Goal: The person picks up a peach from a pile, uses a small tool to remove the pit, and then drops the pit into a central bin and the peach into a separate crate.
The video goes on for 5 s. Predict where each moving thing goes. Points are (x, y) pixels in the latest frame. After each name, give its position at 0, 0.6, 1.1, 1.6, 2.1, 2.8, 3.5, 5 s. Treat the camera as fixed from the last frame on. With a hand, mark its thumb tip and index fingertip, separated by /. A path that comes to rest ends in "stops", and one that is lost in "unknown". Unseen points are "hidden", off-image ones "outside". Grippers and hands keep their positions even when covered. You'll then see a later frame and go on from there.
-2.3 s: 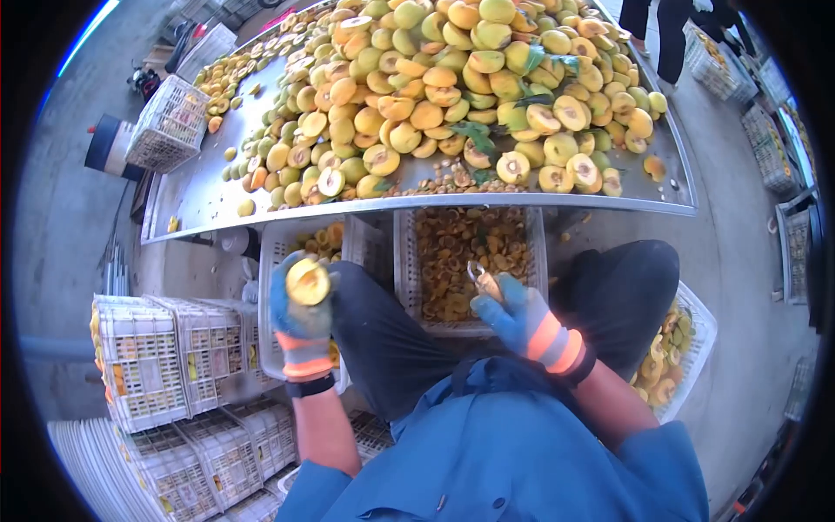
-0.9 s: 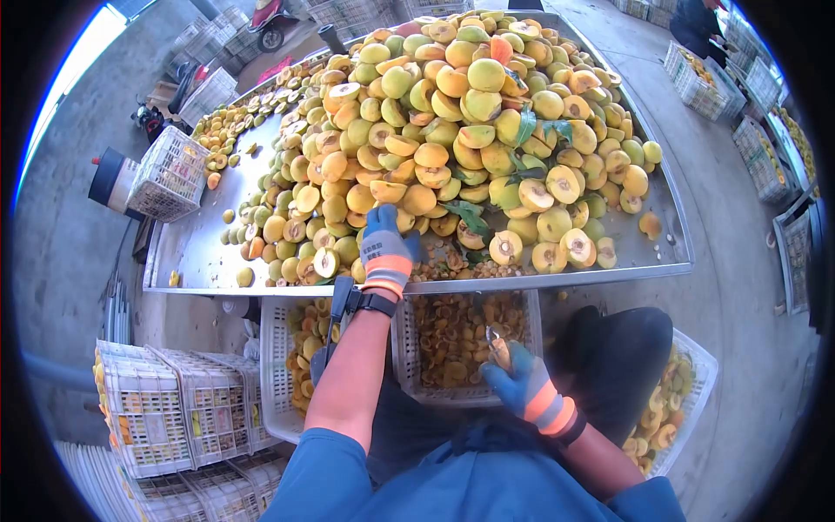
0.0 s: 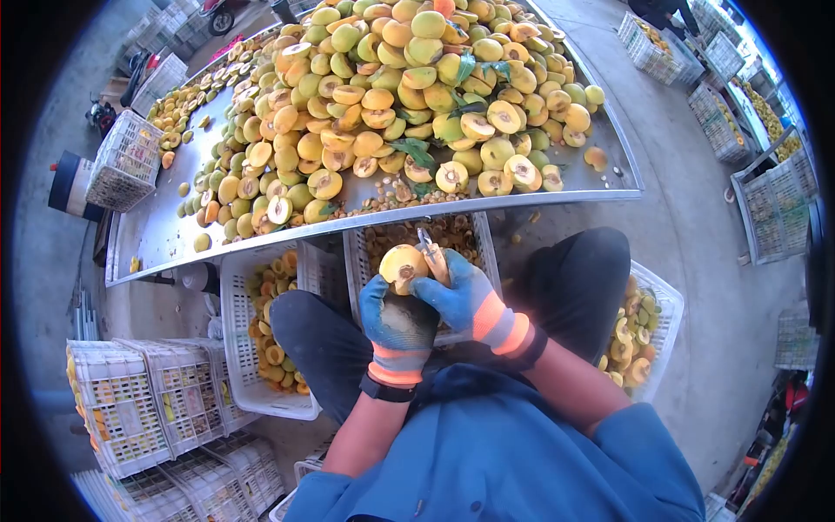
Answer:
small pitting tool: (432, 256) (410, 299) (410, 307) (413, 311) (412, 321) (408, 334) (403, 331) (410, 327)
yellow-orange peach half: (403, 268) (390, 301) (395, 306) (400, 307) (400, 320) (395, 337) (385, 327) (400, 319)
left hand: (379, 278)/(405, 259) (350, 272)/(396, 274) (353, 268)/(406, 282) (363, 275)/(410, 294) (371, 280)/(412, 308) (402, 327)/(395, 316) (370, 310)/(385, 308) (366, 296)/(402, 294)
right hand: (414, 280)/(411, 263) (416, 316)/(428, 311) (417, 322)/(431, 317) (420, 325)/(429, 320) (424, 335)/(427, 333) (424, 350)/(418, 343) (419, 359)/(405, 338) (412, 328)/(424, 353)

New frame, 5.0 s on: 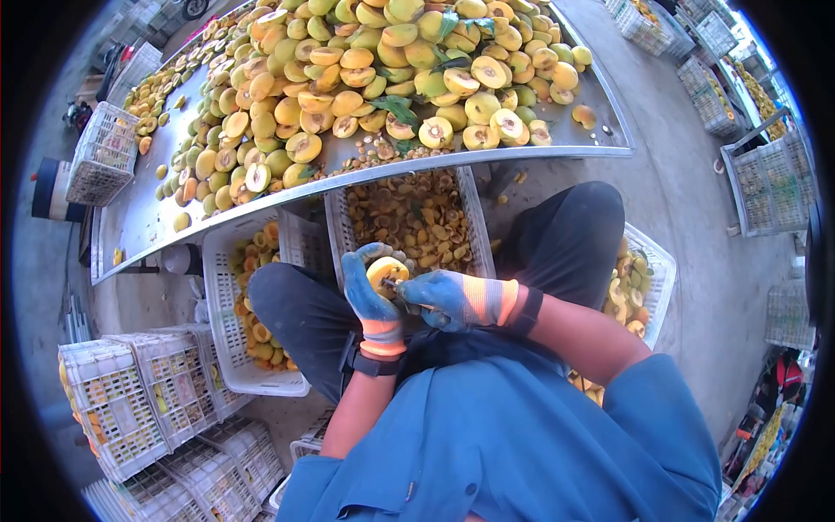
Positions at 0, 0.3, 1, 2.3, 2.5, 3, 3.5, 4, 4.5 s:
small pitting tool: (398, 286) (400, 292) (411, 295) (421, 250) (411, 229) (373, 226) (381, 253) (381, 264) (387, 270)
yellow-orange peach half: (386, 275) (396, 277) (406, 275) hidden hidden hidden hidden hidden hidden
yellow-green peach half: (304, 146) (304, 146) (304, 146) (304, 146) (308, 147) (355, 223) (364, 248) (368, 253) (380, 253)
left hand: (349, 254)/(387, 251) (372, 258)/(404, 263) (365, 247)/(415, 259) (308, 148)/(284, 143) (313, 148)/(291, 142) (317, 224)/(343, 198) (338, 245)/(352, 225) (323, 242)/(355, 228) (341, 233)/(371, 230)
right hand: (400, 286)/(414, 313) (403, 294)/(419, 318) (415, 288)/(428, 318) (426, 268)/(427, 262) (419, 245)/(413, 243) (380, 243)/(384, 235) (387, 275)/(389, 272) (394, 292)/(388, 289) (389, 276)/(405, 304)

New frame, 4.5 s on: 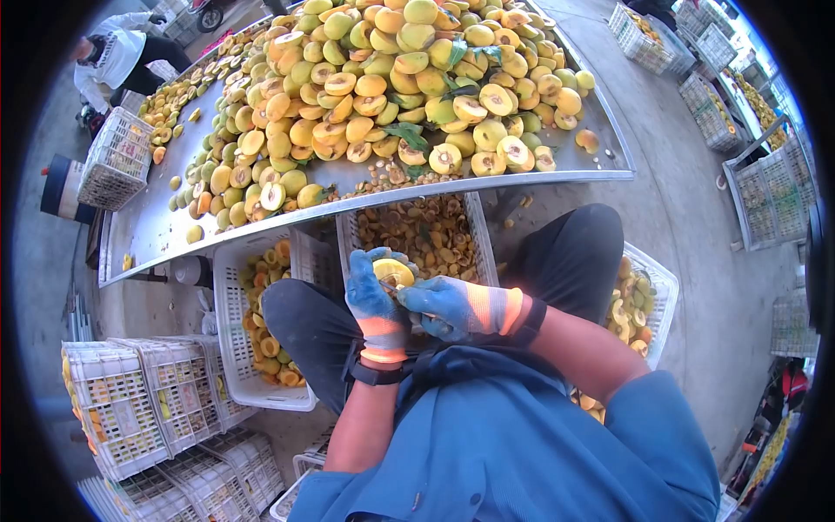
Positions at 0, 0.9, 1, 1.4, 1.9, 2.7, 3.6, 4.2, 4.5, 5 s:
small pitting tool: (398, 290) (420, 311) (425, 286) (415, 288) (402, 267) (395, 261) (400, 285) (407, 281) (411, 291) (431, 277)
yellow-green peach half: (391, 274) (381, 266) (326, 265) hidden hidden hidden hidden hidden hidden hidden
pale yellow peach half: (273, 196) (273, 196) (273, 196) (273, 196) (297, 213) (373, 263) (386, 273) (401, 263) (407, 271) (293, 278)
left hand: (355, 253)/(383, 252) (338, 243)/(372, 242) (296, 251)/(310, 243) (235, 237)/(217, 231) (294, 184)/(277, 173) (342, 254)/(365, 234) (343, 250)/(386, 252) (356, 238)/(400, 239) (368, 248)/(414, 255) (281, 262)/(286, 260)
right hand: (400, 296)/(415, 322) (424, 291)/(435, 325) (422, 289)/(429, 317) (421, 301)/(426, 303) (410, 278)/(412, 285) (402, 285)/(408, 285) (410, 300)/(407, 304) (415, 287)/(429, 318) (417, 292)/(433, 322) (431, 290)/(447, 299)

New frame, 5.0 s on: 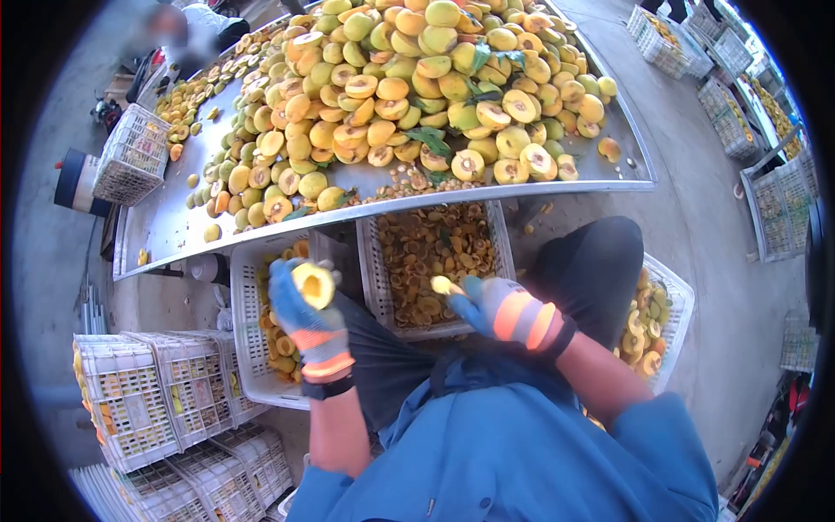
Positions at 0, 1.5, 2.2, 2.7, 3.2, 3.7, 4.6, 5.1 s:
small pitting tool: (451, 287) (442, 255) (422, 278) (420, 286) (425, 302) (453, 298) (468, 272) (455, 249)
yellow-orange peach half: hidden (351, 186) (401, 276) (406, 282) (417, 284) (400, 284) hidden hidden
orange peach half with dark pit: hidden (351, 149) (351, 149) (351, 149) (351, 149) (351, 149) (354, 142) (373, 212)
left hand: (301, 269)/(306, 266) (349, 185)/(342, 173) (375, 277)/(381, 250) (393, 273)/(400, 254) (378, 265)/(412, 260) (402, 267)/(397, 262) (373, 134)/(366, 138) (354, 213)/(369, 194)
right hand: (452, 301)/(467, 309) (442, 275)/(440, 279) (425, 296)/(430, 295) (428, 313)/(420, 301) (425, 313)/(429, 335) (452, 300)/(456, 328) (471, 282)/(469, 281) (459, 270)/(455, 268)

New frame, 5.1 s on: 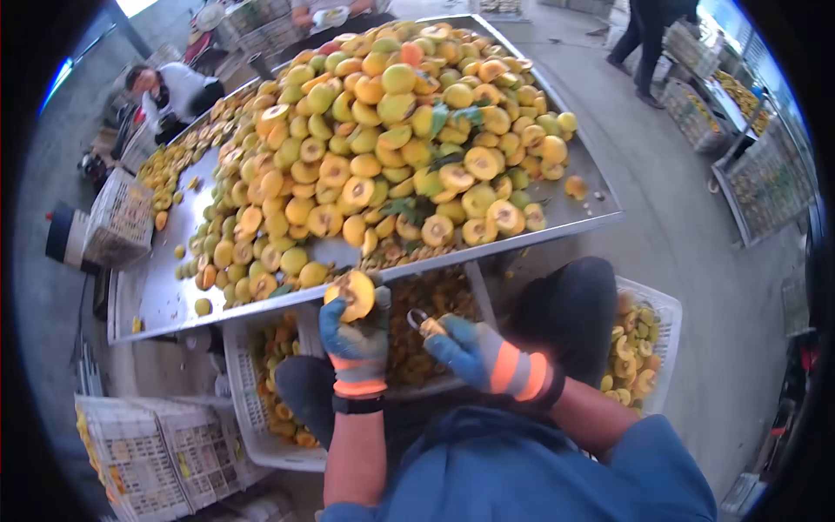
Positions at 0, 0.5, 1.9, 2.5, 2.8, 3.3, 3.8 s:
small pitting tool: (427, 325) (400, 350) (417, 357) (418, 369) (414, 374) (431, 378) (432, 359)
orange peach half with dark pit: (350, 295) (381, 352) (405, 356) (405, 359) (406, 357) (420, 354) (396, 357)
left hand: (331, 298)/(344, 278) (355, 354)/(367, 324) (388, 350)/(398, 338) (373, 340)/(402, 340) (374, 348)/(398, 340) (392, 344)/(415, 337) (409, 353)/(396, 341)
right hand: (432, 344)/(429, 342) (409, 372)/(414, 365) (423, 376)/(416, 375) (418, 384)/(417, 387) (416, 374)/(432, 398) (430, 372)/(440, 393) (443, 365)/(448, 384)

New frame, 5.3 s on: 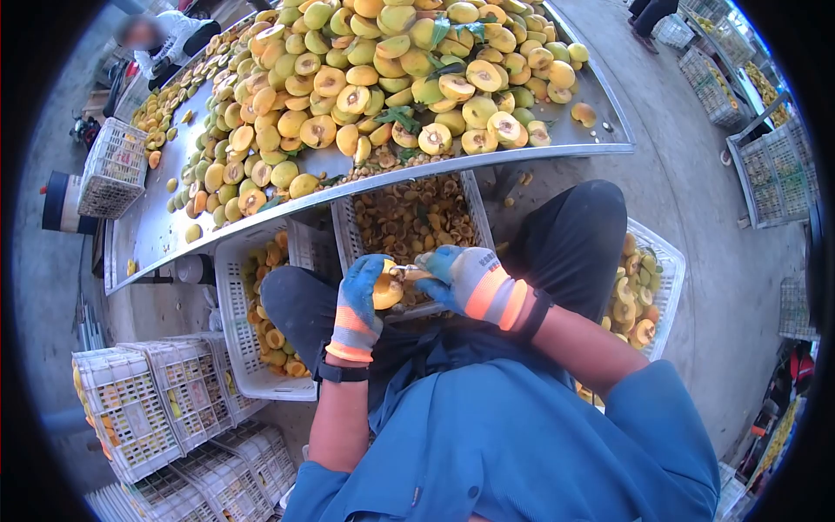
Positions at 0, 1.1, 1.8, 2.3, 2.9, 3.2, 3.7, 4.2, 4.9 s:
small pitting tool: (412, 273) (410, 274) (426, 256) (435, 247) (377, 228) (384, 247) (388, 253) (386, 260) (383, 273)
orange peach half with dark pit: (386, 286) (374, 290) (242, 313) hidden hidden hidden hidden hidden hidden
orange peach half: (347, 140) (347, 140) (347, 140) (354, 140) (350, 225) (361, 246) (367, 249) (370, 253) (370, 262)
left hand: (378, 264)/(387, 260) (370, 281)/(379, 274) (223, 292)/(206, 289) (361, 131)/(342, 127) (323, 222)/(347, 202) (340, 239)/(353, 219) (352, 250)/(360, 232) (366, 250)/(363, 234) (354, 258)/(369, 244)
right hand: (426, 282)/(422, 259) (419, 288)/(422, 271) (423, 269)/(426, 258) (444, 261)/(439, 256) (383, 242)/(388, 240) (391, 266)/(383, 249) (405, 282)/(391, 260) (400, 284)/(392, 268) (393, 294)/(379, 270)

